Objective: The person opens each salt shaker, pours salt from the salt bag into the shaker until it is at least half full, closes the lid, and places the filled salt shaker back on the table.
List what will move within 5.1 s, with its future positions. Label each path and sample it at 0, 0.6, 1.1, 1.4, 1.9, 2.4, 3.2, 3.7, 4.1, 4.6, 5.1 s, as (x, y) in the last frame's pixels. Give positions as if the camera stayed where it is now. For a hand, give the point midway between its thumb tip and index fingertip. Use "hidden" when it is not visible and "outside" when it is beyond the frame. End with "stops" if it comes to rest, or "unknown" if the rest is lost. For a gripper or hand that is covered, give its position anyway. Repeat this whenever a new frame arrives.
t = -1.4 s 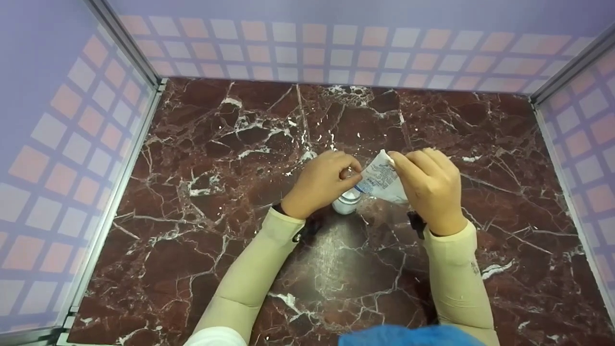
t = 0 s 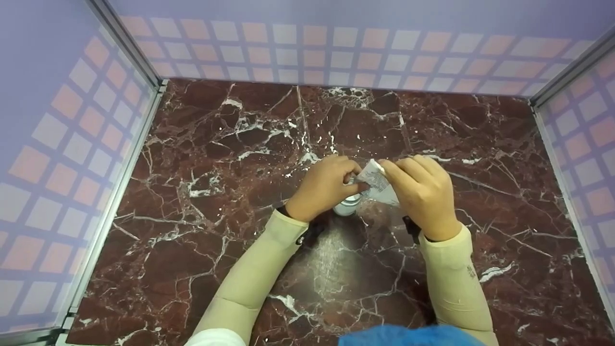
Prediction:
right hand: (379, 160) (387, 155) (387, 155) (387, 156) (385, 155) (382, 158) (389, 153) (392, 152) (391, 152) (387, 151) (382, 152)

